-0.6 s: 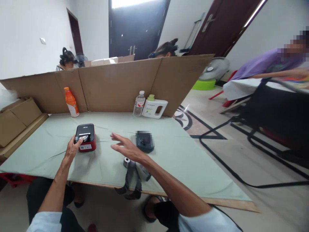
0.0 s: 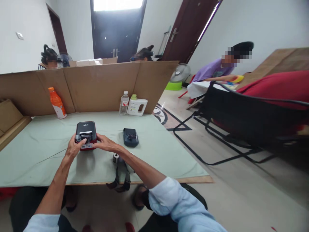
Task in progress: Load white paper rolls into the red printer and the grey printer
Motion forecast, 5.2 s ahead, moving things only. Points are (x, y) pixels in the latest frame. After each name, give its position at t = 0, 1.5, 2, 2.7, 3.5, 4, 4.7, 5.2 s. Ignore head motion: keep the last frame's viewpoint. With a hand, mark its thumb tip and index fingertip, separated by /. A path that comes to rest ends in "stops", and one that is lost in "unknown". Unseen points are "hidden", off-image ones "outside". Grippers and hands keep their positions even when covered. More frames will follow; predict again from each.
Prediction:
red printer with black lid: (86, 135) hidden (107, 135) (107, 135) (107, 136) (107, 136) (107, 136) (106, 134)
right hand: (92, 146)/(88, 137) (123, 131)/(116, 125) (112, 138)/(108, 135) (111, 136)/(107, 135) (113, 139)/(108, 138) (113, 140)/(109, 139) (113, 144)/(108, 140) (112, 143)/(107, 140)

